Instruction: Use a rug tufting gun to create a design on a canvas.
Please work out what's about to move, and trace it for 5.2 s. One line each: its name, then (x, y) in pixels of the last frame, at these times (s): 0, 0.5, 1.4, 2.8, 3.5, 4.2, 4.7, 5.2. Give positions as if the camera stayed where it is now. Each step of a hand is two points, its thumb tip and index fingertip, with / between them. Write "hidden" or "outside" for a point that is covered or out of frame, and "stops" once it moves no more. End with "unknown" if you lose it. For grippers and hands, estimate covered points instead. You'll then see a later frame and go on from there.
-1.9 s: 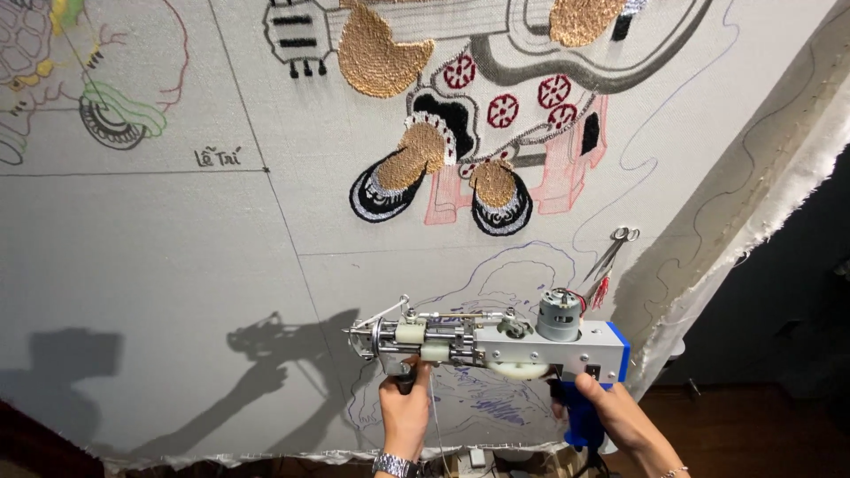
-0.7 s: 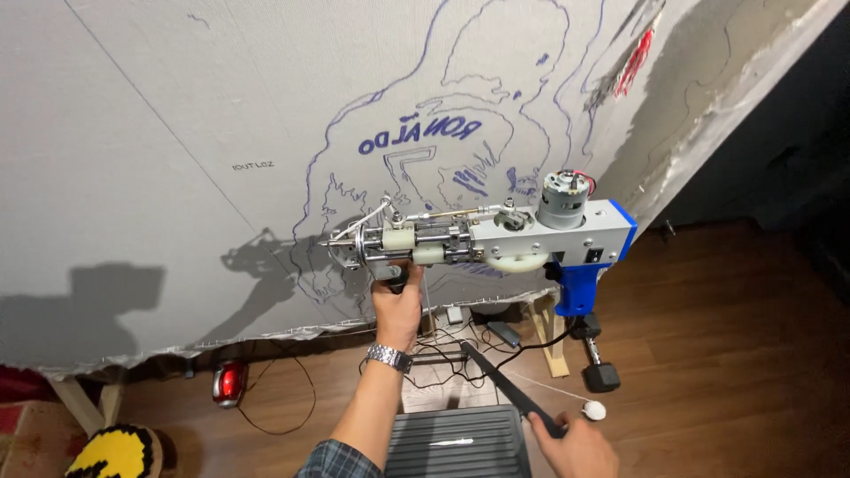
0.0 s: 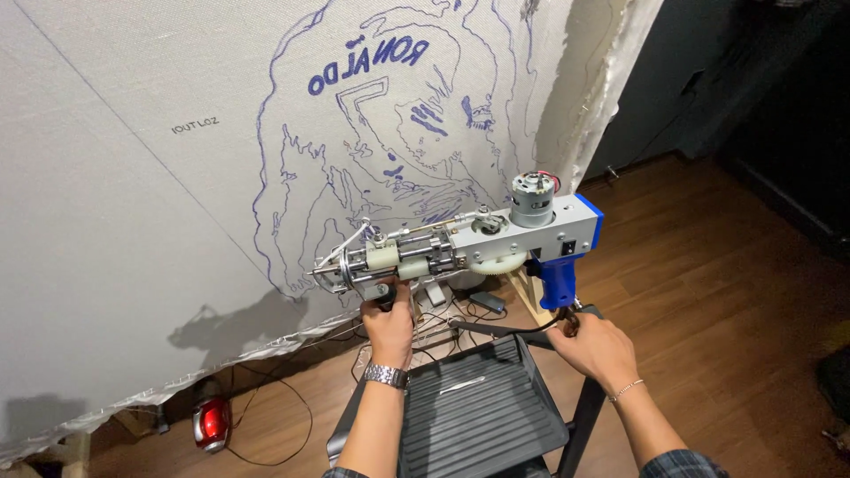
silver and blue tufting gun: (473, 246) (470, 235) (446, 168) (424, 116) (414, 122) (376, 46) (429, 35) (333, 82)
dark grey step ladder: (471, 408) (494, 432) (470, 329) hidden (428, 321) stops
white yarn strand: (413, 296) (413, 296) (413, 296) (413, 296) (413, 296) (413, 296) (425, 252) (547, 172)
left hand: (405, 283)/(406, 283) (403, 275)/(404, 274) (385, 211)/(386, 207) (366, 159)/(375, 163) (350, 154)/(350, 165) (291, 73)/(292, 84) (319, 45)/(318, 52) (228, 110)/(235, 114)
right hand: (550, 329)/(571, 340) (572, 332)/(581, 331) (533, 271)/(549, 263) unknown

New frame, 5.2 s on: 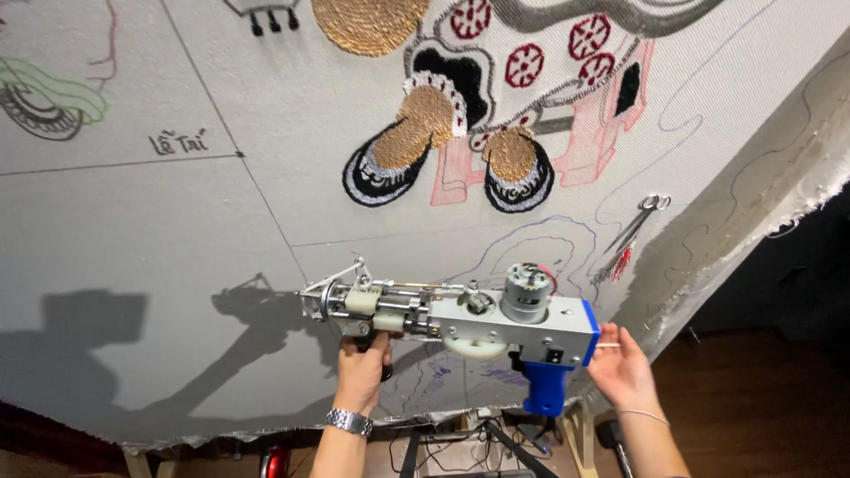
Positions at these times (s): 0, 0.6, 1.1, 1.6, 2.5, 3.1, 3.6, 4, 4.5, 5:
silver and blue tufting gun: (458, 323) (352, 334) (391, 331) (445, 295) (492, 269) (486, 266) (489, 265) (490, 263) (496, 264) (500, 266)
white yarn strand: (606, 345) (634, 356) (517, 240) (392, 312) stops
left hand: (387, 331)/(391, 332) (288, 348)/(294, 348) (326, 346)/(329, 348) (374, 301)/(378, 300) (435, 250)/(437, 250) (433, 245)/(436, 248) (432, 247)/(436, 248) (432, 251)/(436, 253) (435, 257)/(436, 261) (434, 262)/(436, 268)
right hand: (621, 326)/(605, 325) (708, 267)/(692, 280) (541, 226)/(545, 222) (496, 342)/(484, 342) (503, 331)/(507, 336) (496, 323)/(499, 324) (500, 324)/(503, 325) (501, 322)/(504, 324) (511, 325)/(514, 327) (517, 329)/(522, 331)

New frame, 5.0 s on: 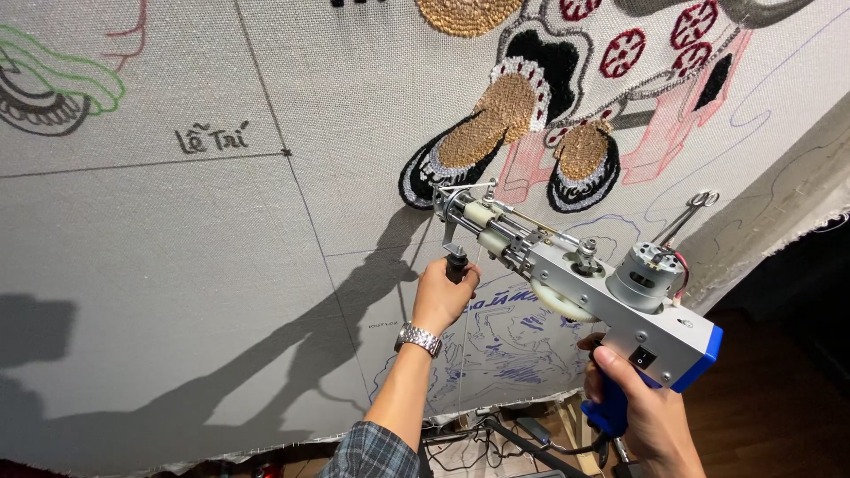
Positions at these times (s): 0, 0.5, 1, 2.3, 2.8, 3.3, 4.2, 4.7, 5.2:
silver and blue tufting gun: (560, 278) (561, 277) (541, 268) (511, 273) (511, 271) (516, 271) (583, 292) (560, 290) (550, 282)
left hand: (476, 271)/(476, 276) (482, 267)/(479, 271) (475, 254)/(469, 255) (445, 239)/(439, 260) (446, 235)/(441, 255) (449, 234)/(444, 254) (498, 264)/(498, 262) (484, 265)/(485, 266) (481, 260)/(478, 255)
right hand: (598, 353)/(595, 351) (597, 350)/(596, 350) (568, 340)/(565, 340) (519, 344)/(513, 349) (519, 341)/(513, 348) (526, 343)/(514, 346) (631, 379)/(589, 363) (605, 369)/(588, 361) (588, 357)/(567, 351)

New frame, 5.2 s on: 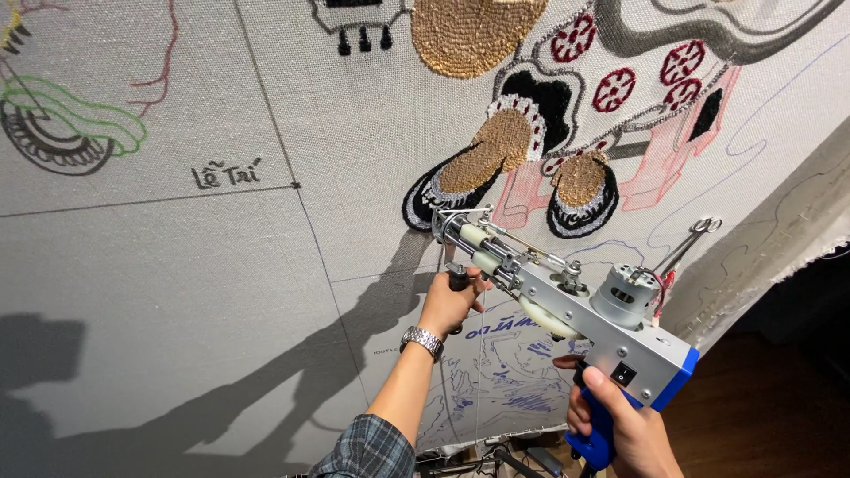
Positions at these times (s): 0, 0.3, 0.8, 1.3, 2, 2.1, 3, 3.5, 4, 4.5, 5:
silver and blue tufting gun: (550, 299) (523, 293) (521, 293) (514, 288) (508, 287) (510, 286) (574, 306) (566, 307) (564, 307) (554, 299) (510, 293)
left hand: (483, 278)/(481, 273) (474, 274)/(474, 277) (467, 276)/(463, 280) (463, 269)/(462, 262) (468, 265)/(453, 257) (467, 265)/(455, 255) (494, 284)/(494, 283) (497, 294)/(490, 286) (498, 295)/(491, 285) (494, 291)/(487, 281) (471, 275)/(465, 271)
right hand: (586, 372)/(567, 367) (548, 372)/(544, 365) (541, 369)/(530, 364) (532, 365)/(531, 369) (523, 359)/(530, 369) (526, 361)/(531, 370) (621, 387)/(587, 374) (613, 387)/(589, 375) (609, 384)/(583, 375) (597, 378)/(585, 370) (532, 375)/(544, 361)

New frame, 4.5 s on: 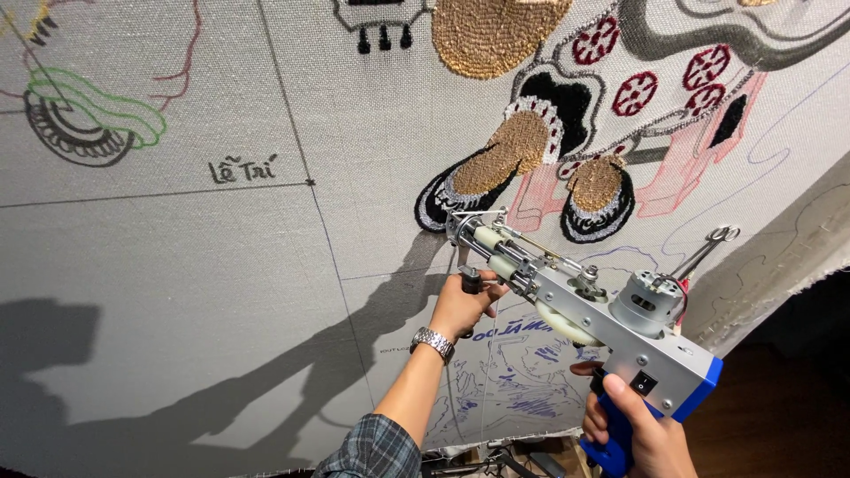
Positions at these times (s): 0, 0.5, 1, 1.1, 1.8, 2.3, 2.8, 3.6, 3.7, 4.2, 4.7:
silver and blue tufting gun: (566, 299) (521, 291) (526, 289) (526, 287) (532, 284) (586, 309) (620, 305) (598, 311) (596, 309) (592, 308) (588, 303)
white yarn strand: (481, 385) (481, 385) (481, 385) (481, 385) (481, 385) (481, 385) (475, 339) (485, 357) (500, 390) stops
left hand: (505, 289)/(498, 279) (482, 272)/(476, 268) (481, 270)/(477, 268) (480, 269)/(476, 267) (483, 264)/(476, 260) (508, 280)/(507, 279) (487, 249)/(475, 239) (475, 272)/(470, 259) (494, 288)/(486, 266) (520, 292)/(515, 292) (517, 297)/(509, 298)
right hand: (609, 380)/(596, 372) (543, 374)/(555, 361) (547, 363)/(550, 373) (547, 361)/(548, 371) (554, 356)/(543, 356) (643, 388)/(602, 373) (681, 398)/(625, 376) (655, 396)/(620, 381) (652, 394)/(619, 381) (648, 391)/(611, 381) (645, 384)/(607, 376)

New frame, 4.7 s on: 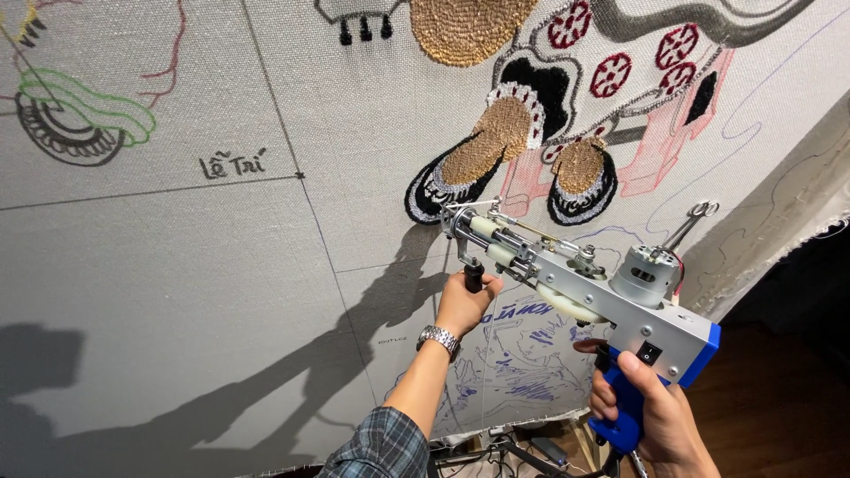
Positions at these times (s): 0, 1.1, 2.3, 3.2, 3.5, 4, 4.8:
silver and blue tufting gun: (568, 284) (521, 279) (513, 279) (593, 289) (570, 292) (556, 286) (516, 278)
left hand: (501, 284)/(494, 286) (473, 266)/(464, 258) (470, 261)/(459, 254) (511, 276)/(507, 279) (504, 280)/(500, 278) (498, 281)/(491, 276) (472, 266)/(466, 263)
right hand: (622, 355)/(588, 352) (550, 348)/(540, 344) (538, 350)/(540, 356) (647, 371)/(607, 357) (627, 369)/(594, 357) (607, 357)/(576, 353) (540, 348)/(524, 349)

